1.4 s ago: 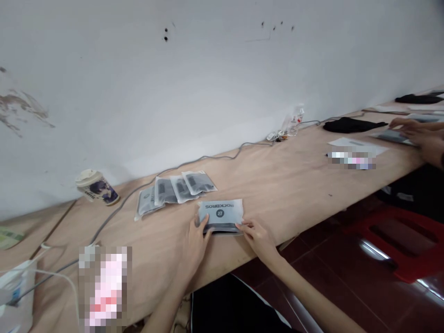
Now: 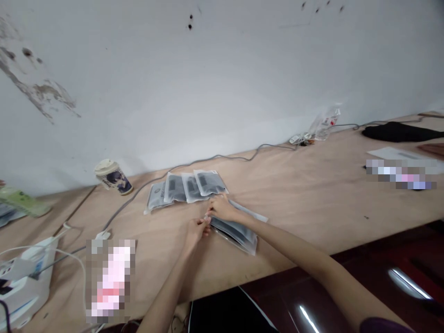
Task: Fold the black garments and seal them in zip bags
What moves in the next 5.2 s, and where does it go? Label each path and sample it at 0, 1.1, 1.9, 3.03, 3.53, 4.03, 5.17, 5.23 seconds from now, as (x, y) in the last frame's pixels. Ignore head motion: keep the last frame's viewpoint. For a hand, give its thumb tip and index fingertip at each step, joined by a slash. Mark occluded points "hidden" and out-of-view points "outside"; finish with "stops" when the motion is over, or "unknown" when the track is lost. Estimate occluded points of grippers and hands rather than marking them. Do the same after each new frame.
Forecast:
frosted zip bag with black garment inside: (236, 228) (237, 228) (240, 230) (244, 235) (243, 237) (241, 237) (233, 231) (232, 230)
left hand: (213, 216)/(210, 226) (215, 219)/(219, 228) (220, 218)/(217, 227) (230, 235)/(231, 244) (235, 242)/(236, 253) unknown
right hand: (207, 212)/(208, 215) (211, 210)/(210, 213) (211, 210)/(210, 214) (211, 216)/(211, 220) (210, 216)/(209, 220) (210, 215)/(209, 220) (209, 235)/(209, 216) (209, 236)/(208, 216)

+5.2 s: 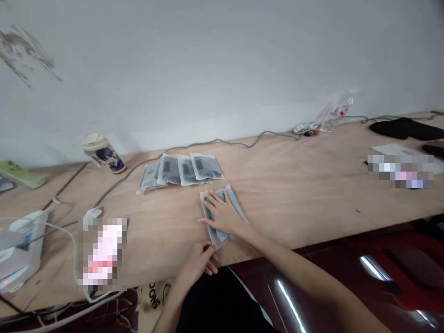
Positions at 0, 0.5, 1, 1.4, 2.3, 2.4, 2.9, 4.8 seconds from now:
frosted zip bag with black garment inside: (223, 216) (226, 214) (226, 213) (155, 198) (118, 187) stops
frosted zip bag with logo: (149, 177) (149, 177) (149, 177) (149, 177) (149, 177) (144, 175) (153, 209) (239, 246)
left hand: (220, 244)/(217, 252) (211, 213)/(212, 221) (211, 212)/(210, 217) (142, 199)/(148, 200) (145, 191)/(147, 181) (144, 192)/(150, 183) (148, 230)/(158, 218) unknown
right hand: (200, 220)/(201, 200) (227, 187)/(223, 183) (224, 196)/(221, 199) (197, 209)/(196, 206) (206, 221)/(205, 222) (205, 222)/(205, 223) (201, 236)/(203, 237) (236, 267)/(239, 278)

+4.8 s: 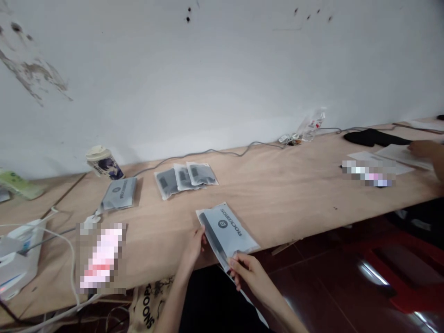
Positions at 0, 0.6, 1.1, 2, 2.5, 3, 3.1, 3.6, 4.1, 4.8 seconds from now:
frosted zip bag with logo: (227, 233) (225, 232) (229, 231) (243, 210) (240, 214) (250, 210) stops
black garment: hidden hidden (220, 238) (199, 221) (196, 221) (178, 229) (177, 227) (186, 216) (190, 230) (196, 230)
right hand: (227, 258)/(231, 271) (229, 258)/(232, 272) (235, 254)/(237, 267) (250, 216)/(249, 219) (237, 214)/(239, 201) (205, 208)/(210, 199) (198, 213)/(204, 202) (224, 194)/(225, 189) (237, 251)/(234, 246) (212, 193)/(213, 193)

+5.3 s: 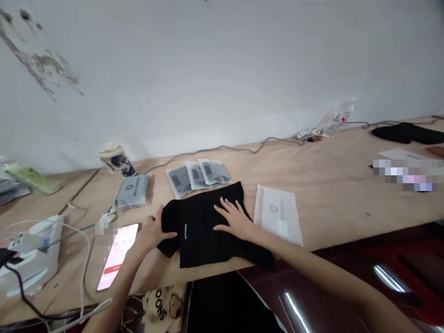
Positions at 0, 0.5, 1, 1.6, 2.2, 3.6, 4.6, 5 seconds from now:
black garment: (211, 227) (206, 227) (207, 227) (207, 228) (209, 229) (204, 217) (202, 218) (200, 221)
left hand: (175, 229)/(160, 208) (169, 210)/(166, 203) (166, 204)/(167, 198) (168, 198)/(167, 198) (148, 248)/(164, 238) (162, 222)/(160, 226) (173, 221)/(175, 212) (160, 233)/(156, 230)
right hand: (215, 223)/(216, 204) (216, 233)/(214, 212) (216, 233)/(214, 212) unknown

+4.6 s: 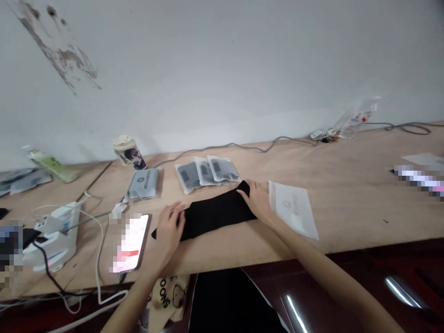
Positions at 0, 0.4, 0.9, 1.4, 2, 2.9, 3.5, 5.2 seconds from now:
black garment: (210, 213) (207, 215) (207, 215) (209, 214) (208, 214) (229, 208) (230, 203) (211, 210)
left hand: (182, 213)/(184, 205) (169, 224)/(165, 221) (174, 220)/(177, 215) (165, 216)/(167, 214) (172, 212)/(163, 214) (214, 191)/(208, 186) (228, 210)/(227, 196) (213, 209)/(219, 202)
right hand: (238, 191)/(244, 182) (226, 226)/(224, 208) (226, 225)/(224, 208) unknown

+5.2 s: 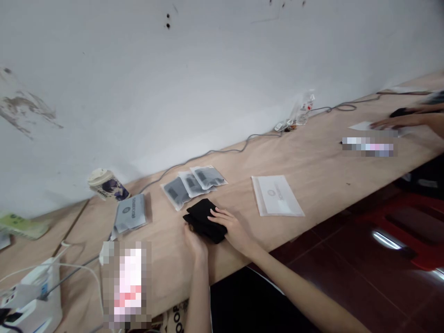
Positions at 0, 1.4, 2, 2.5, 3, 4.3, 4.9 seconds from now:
frosted zip bag with logo: (276, 195) (276, 195) (277, 192) (262, 191) hidden (226, 197) (227, 196)
black garment: (206, 220) (213, 202) (219, 217) (219, 218) (236, 230) (224, 215) (225, 208)
left hand: (209, 219)/(212, 210) (215, 209)/(219, 199) (213, 223)/(219, 207) (214, 223)/(219, 206) (223, 234)/(235, 221) (217, 220)/(223, 206) (221, 214)/(219, 201)
right hand: (227, 229)/(207, 218) (229, 208)/(217, 201) (254, 191)/(255, 188) (255, 197)/(248, 193) unknown

